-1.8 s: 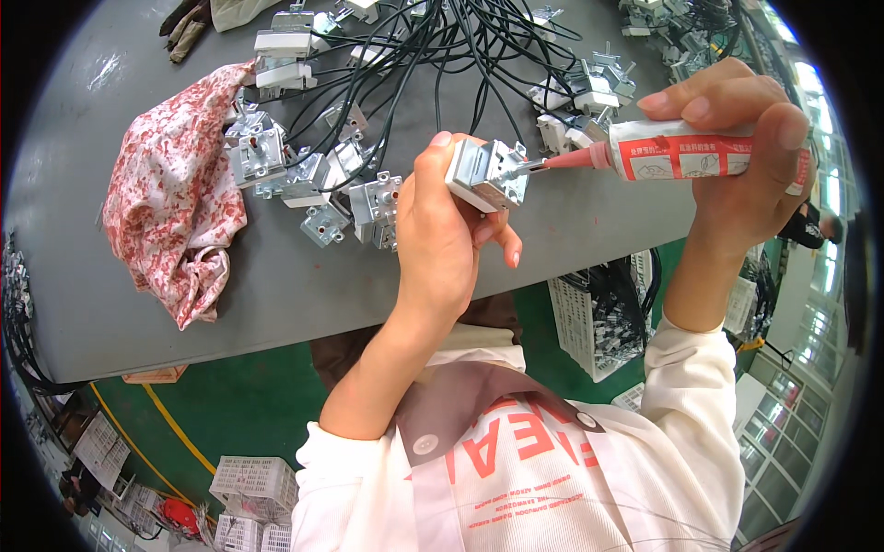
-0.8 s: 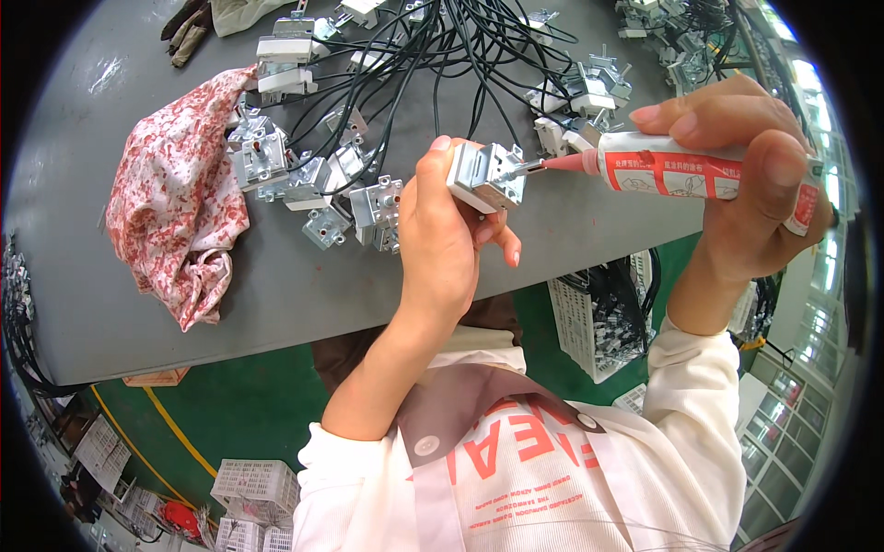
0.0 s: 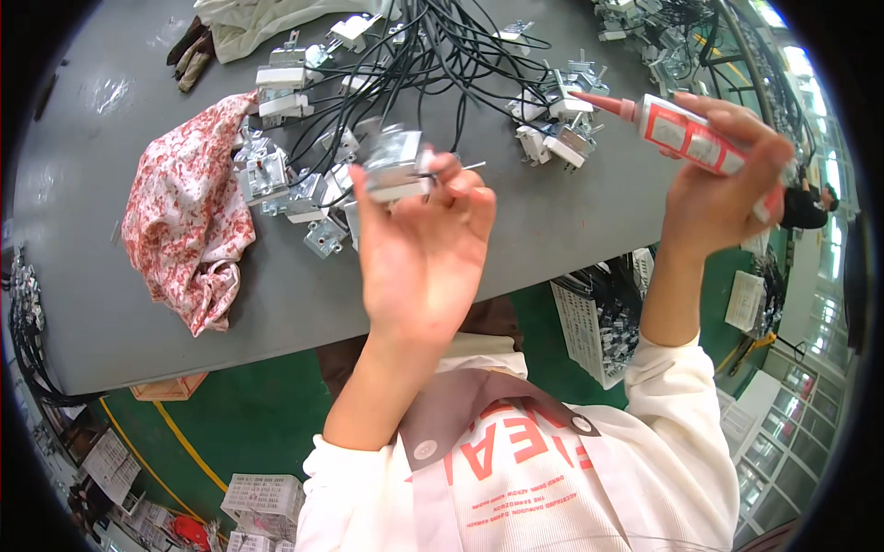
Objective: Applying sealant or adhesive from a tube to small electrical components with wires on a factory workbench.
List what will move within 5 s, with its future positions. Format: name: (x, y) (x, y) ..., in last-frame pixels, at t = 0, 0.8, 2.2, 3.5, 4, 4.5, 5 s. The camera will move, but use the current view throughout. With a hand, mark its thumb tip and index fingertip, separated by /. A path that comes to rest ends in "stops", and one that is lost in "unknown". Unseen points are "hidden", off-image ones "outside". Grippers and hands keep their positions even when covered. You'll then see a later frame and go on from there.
red and white sealant tube: (691, 138) (689, 177) (653, 120) (651, 115) (699, 110) (659, 143) (570, 19)
white and metal wired component: (395, 163) (358, 186) stops
white and metal wired component: (569, 145) (562, 139) (484, 145) (487, 146) (483, 122) (337, 218) (337, 218)
left hand: (346, 169)/(425, 154) (558, 166)/(548, 116) (421, 138)/(509, 183) (441, 134)/(511, 176) (431, 121)/(498, 114) (318, 148)/(296, 212) (531, 180)/(506, 141)
right hand: (779, 182)/(713, 113) (736, 169)/(704, 163) (765, 116)/(677, 91) (728, 70)/(669, 80) (764, 141)/(698, 80) (686, 117)/(670, 124) outside/(549, 0)

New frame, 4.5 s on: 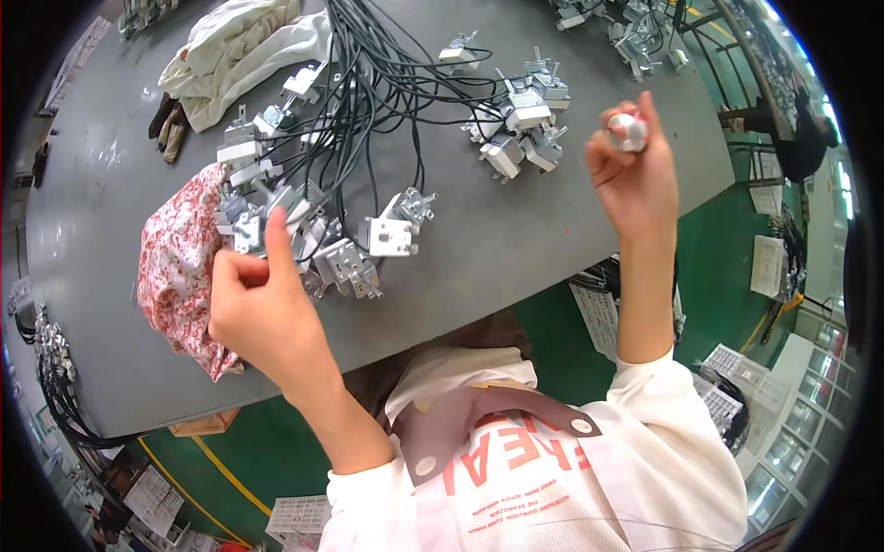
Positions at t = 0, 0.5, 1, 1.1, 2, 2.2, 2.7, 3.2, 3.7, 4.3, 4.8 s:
red and white sealant tube: (627, 132) (507, 21) (534, 128) (537, 126) (527, 178) (497, 177) (489, 175) (469, 176) (452, 180) (428, 219) (462, 239)
white and metal wired component: (503, 156) (503, 156) (503, 156) (503, 156) (384, 249) (387, 247) (393, 245) (394, 245) (394, 245) (396, 242) (379, 240)
bundle of black-wired components: (370, 86) (370, 86) (383, 117) (384, 122) (379, 108) stops
left hand: (282, 216)/(276, 273) (502, 197)/(467, 164) (434, 272)/(416, 228) (441, 276)/(424, 233) (333, 239)/(393, 248) (331, 235)/(399, 254) (339, 236)/(396, 243) (339, 237)/(395, 242) (331, 236)/(399, 256) (333, 235)/(397, 250) (316, 241)/(378, 252)
right hand: (653, 97)/(635, 109) outside/(478, 8) (512, 80)/(519, 114) (523, 83)/(526, 112) (688, 155)/(535, 131) (655, 155)/(502, 132) (624, 130)/(492, 133) (578, 106)/(474, 132) (511, 87)/(460, 127) (437, 176)/(446, 160) (541, 352)/(499, 201)

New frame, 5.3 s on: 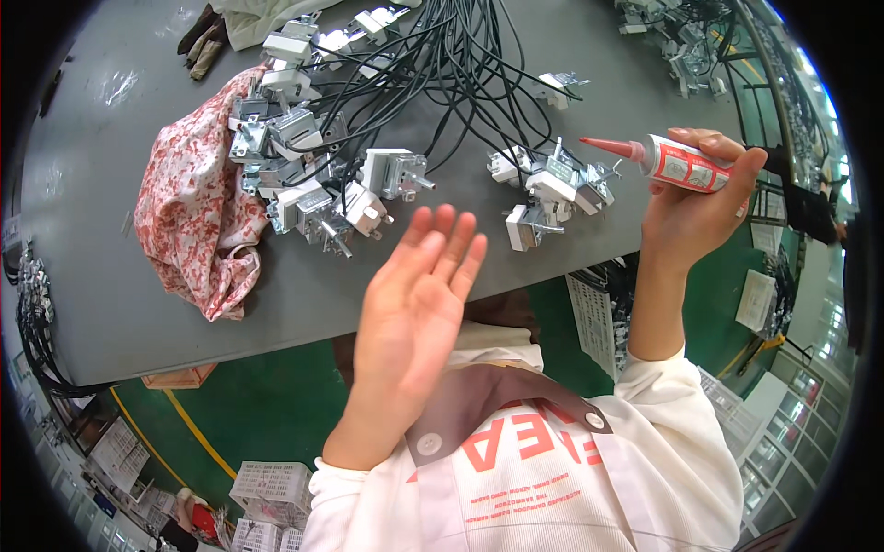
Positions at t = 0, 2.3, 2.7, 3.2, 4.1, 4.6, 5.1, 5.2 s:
red and white sealant tube: (680, 164) (587, 131) (581, 136) (577, 184) (158, 197) (85, 107) hidden (789, 198)
red-stained white rag: (197, 200) (197, 200) (197, 200) (197, 200) (216, 250) (128, 195) (744, 133) (715, 180)
white and metal wired component: (526, 226) hidden (462, 201) (464, 199) (493, 187) (486, 190) (463, 196) (470, 194)
right hand: (764, 172)/(703, 142) (647, 69)/(593, 100) (633, 75)/(589, 101) (627, 181)/(598, 147) (149, 227)/(156, 187) (69, 106)/(111, 58) (823, 179)/(822, 165) (772, 171)/(775, 163)

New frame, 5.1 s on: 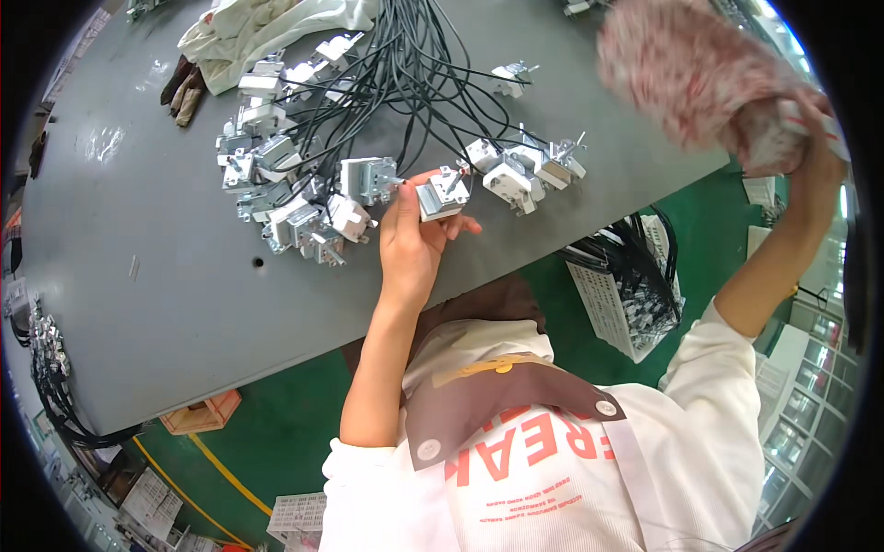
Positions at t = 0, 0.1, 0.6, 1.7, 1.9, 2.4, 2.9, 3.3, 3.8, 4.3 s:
red and white sealant tube: (818, 127) (752, 128) (512, 178) (583, 103) (652, 99) (690, 147) (683, 167) (695, 186) (695, 207) (681, 189)
red-stained white rag: (698, 80) (680, 132) (559, 116) (560, 143) (597, 135) (616, 148) stops
white and metal wired component: (442, 195) (447, 191) (450, 199) (432, 210) (424, 217) (436, 211) (402, 202) (409, 199) (364, 187) (389, 187)
left hand: (400, 181)/(451, 172) (402, 179)/(452, 171) (406, 184)/(453, 176) (400, 202)/(436, 184) (447, 234)/(421, 193) (413, 217)/(423, 246) (447, 243)/(430, 220) (492, 243)/(432, 198) (433, 230)/(381, 199) (472, 203)/(431, 161)
right hand: (782, 100)/(778, 88) (728, 107)/(731, 99) (495, 180)/(500, 174) (560, 118)/(568, 105) (636, 83)/(622, 71) (677, 128)/(682, 135) (705, 153)/(685, 152) (714, 176)/(691, 166) (717, 196)/(694, 192) (705, 178)/(682, 179)

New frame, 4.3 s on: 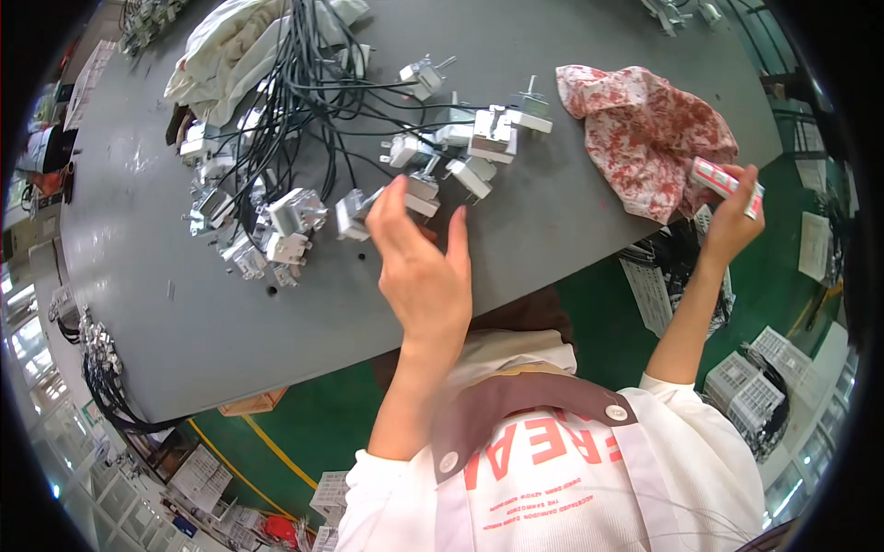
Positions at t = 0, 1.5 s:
red and white sealant tube: (724, 184) (317, 101)
white and metal wired component: (421, 193) (311, 231)
left hand: (454, 218)/(395, 181) (270, 232)/(335, 219)
right hand: (752, 171)/(724, 169) outside/(295, 60)

